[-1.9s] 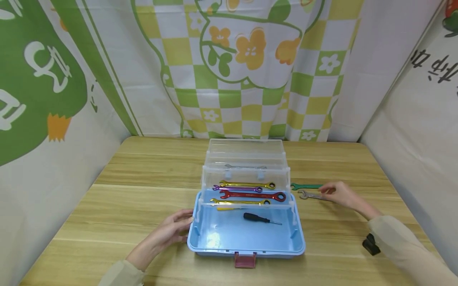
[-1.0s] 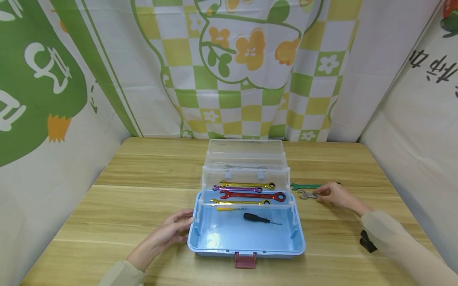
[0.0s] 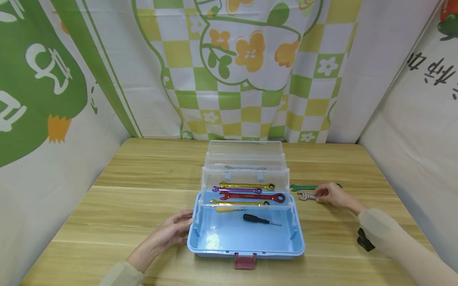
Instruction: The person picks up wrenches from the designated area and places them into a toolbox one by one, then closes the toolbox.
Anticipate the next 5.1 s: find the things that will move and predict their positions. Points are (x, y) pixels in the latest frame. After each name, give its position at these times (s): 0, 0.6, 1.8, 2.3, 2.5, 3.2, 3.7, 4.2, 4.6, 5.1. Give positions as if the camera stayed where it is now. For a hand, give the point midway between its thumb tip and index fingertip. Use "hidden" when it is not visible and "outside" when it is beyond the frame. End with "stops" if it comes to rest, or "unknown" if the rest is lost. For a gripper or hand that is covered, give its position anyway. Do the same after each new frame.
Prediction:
large silver wrench: (316, 198) (317, 199) (316, 190) (318, 182) (318, 177) (314, 163) (305, 155) (291, 152) (279, 149) (265, 150)
right hand: (306, 196) (307, 198) (310, 191) (311, 182) (311, 178) (305, 164) (296, 155) (284, 152) (272, 150) (258, 150)

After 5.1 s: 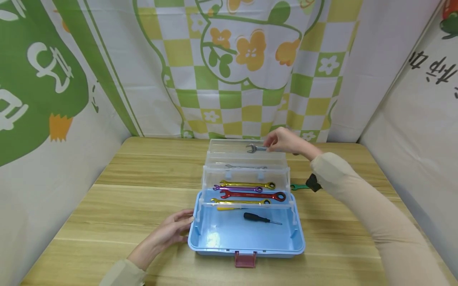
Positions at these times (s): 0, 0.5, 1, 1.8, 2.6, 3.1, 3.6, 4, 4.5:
large silver wrench: (266, 149) (253, 150) (240, 154) (234, 158) (232, 161) (232, 160) (232, 161) (233, 163) (237, 163)
right hand: (259, 149) (246, 150) (235, 153) (227, 157) stops

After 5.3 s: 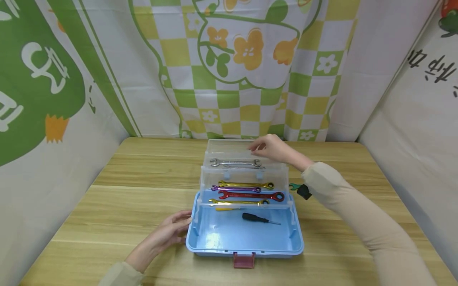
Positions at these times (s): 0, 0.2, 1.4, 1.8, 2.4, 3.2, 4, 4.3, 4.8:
green wrench: (295, 187) (295, 187) (295, 187) (295, 187) (295, 187) (309, 188) stops
right hand: (244, 151) (252, 150) (294, 158) (297, 167) (300, 178) (297, 185) stops

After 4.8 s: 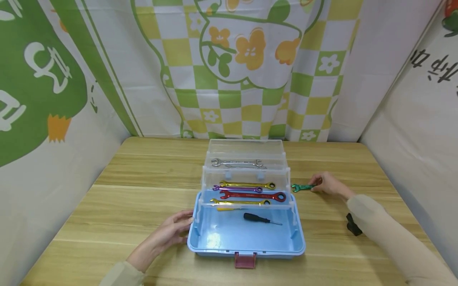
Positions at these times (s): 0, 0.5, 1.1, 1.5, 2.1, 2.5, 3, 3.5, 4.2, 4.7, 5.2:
green wrench: (312, 187) (313, 189) (312, 184) (314, 176) (314, 164) (311, 155) (306, 146) (295, 140) (272, 139) (254, 141) (247, 144)
right hand: (302, 187) (303, 189) (303, 185) (307, 177) (306, 164) (303, 157) (297, 147) (286, 142) (264, 141) (249, 143) (239, 144)

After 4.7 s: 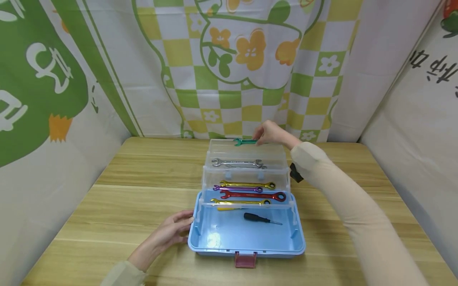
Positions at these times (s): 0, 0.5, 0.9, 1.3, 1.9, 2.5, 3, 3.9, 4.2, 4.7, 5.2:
green wrench: (255, 141) (248, 144) (245, 149) (245, 151) (245, 151) (245, 151) (256, 153) stops
left hand: (190, 214) (189, 214) (190, 214) (189, 213) (189, 213) (189, 213) (190, 213) (188, 182) (189, 172) (193, 168) (198, 170)
right hand: (249, 143) (240, 144) (237, 148) (238, 149) (237, 150) (238, 150) (240, 148) (276, 145) (285, 149) (287, 162) (278, 169)

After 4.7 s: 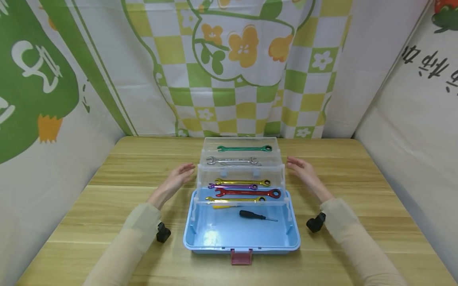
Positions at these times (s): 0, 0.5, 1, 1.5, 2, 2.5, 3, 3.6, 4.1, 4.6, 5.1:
blue toolbox with clear lid: (242, 201) (242, 201) (242, 201) (242, 201) (242, 198) (242, 197) (242, 197) (243, 199) (243, 202) (242, 209) (242, 212)
left hand: (187, 167) (193, 169) (195, 170) (195, 168) (191, 164) (190, 164) (189, 165) (182, 172) (179, 172) (179, 183) (179, 201)
right hand: (281, 160) (273, 166) (272, 168) (273, 166) (278, 161) (279, 161) (281, 163) (289, 171) (293, 170) (291, 181) (289, 198)

